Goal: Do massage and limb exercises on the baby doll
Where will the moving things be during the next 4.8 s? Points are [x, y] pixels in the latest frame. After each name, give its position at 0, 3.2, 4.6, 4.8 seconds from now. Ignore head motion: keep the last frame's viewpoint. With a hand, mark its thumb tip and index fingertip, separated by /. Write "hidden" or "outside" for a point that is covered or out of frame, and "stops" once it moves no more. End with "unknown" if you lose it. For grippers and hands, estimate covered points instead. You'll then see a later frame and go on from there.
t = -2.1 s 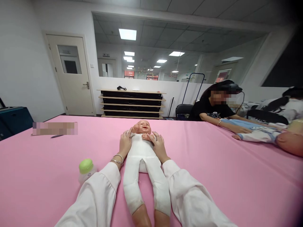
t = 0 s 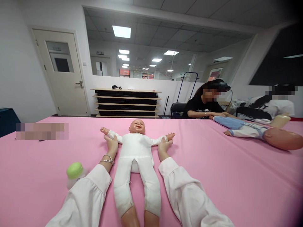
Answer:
right hand: [164, 137]/[172, 136] [159, 136]/[165, 130] [160, 135]/[162, 133] [163, 136]/[165, 133]

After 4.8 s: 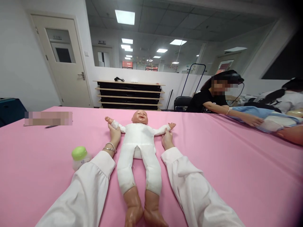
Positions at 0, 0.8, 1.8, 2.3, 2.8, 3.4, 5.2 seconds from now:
left hand: [118, 128]/[109, 121] [120, 127]/[111, 119] [126, 127]/[130, 120] [118, 127]/[107, 121] [122, 125]/[111, 117] [126, 128]/[129, 119] [121, 126]/[113, 118]
right hand: [165, 128]/[168, 125] [162, 127]/[167, 122] [149, 129]/[146, 122] [167, 128]/[172, 127] [153, 131]/[150, 123] [149, 130]/[146, 124] [165, 127]/[171, 124]

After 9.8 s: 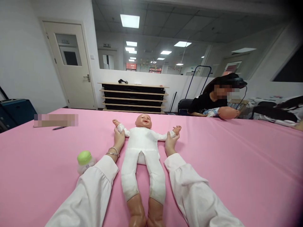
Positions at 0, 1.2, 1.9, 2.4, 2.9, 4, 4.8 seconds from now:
left hand: [123, 130]/[117, 126] [124, 129]/[117, 125] [124, 132]/[112, 125] stops
right hand: [169, 132]/[177, 130] [166, 130]/[174, 127] [169, 132]/[176, 131] [172, 133]/[179, 133] [170, 132]/[176, 131] [172, 134]/[178, 132] [150, 135]/[145, 130]

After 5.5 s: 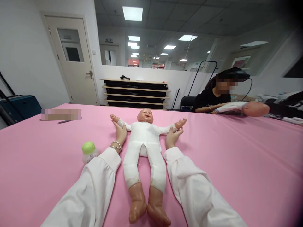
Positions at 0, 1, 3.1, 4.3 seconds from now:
left hand: [125, 125]/[112, 120] [134, 126]/[139, 119] [124, 124]/[112, 121] unknown
right hand: [172, 128]/[180, 125] [154, 129]/[148, 124] [174, 126]/[179, 126] [179, 126]/[180, 122]

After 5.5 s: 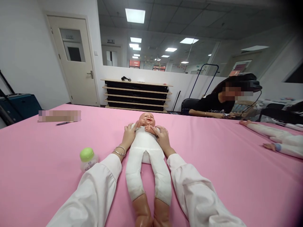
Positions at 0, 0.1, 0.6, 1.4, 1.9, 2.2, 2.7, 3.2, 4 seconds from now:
left hand: [134, 130]/[138, 122] [136, 130]/[140, 123] [127, 129]/[116, 122] [131, 130]/[128, 119] [132, 132]/[137, 123] [133, 132]/[139, 124] [134, 131]/[140, 123] [135, 130]/[141, 124] [131, 132]/[134, 121]
right hand: [156, 133]/[150, 127] [156, 133]/[150, 127] [174, 130]/[178, 129] [156, 134]/[152, 127] [155, 134]/[150, 129] [155, 135]/[150, 130] [155, 134]/[150, 129] [154, 134]/[149, 130] [155, 133]/[152, 127]

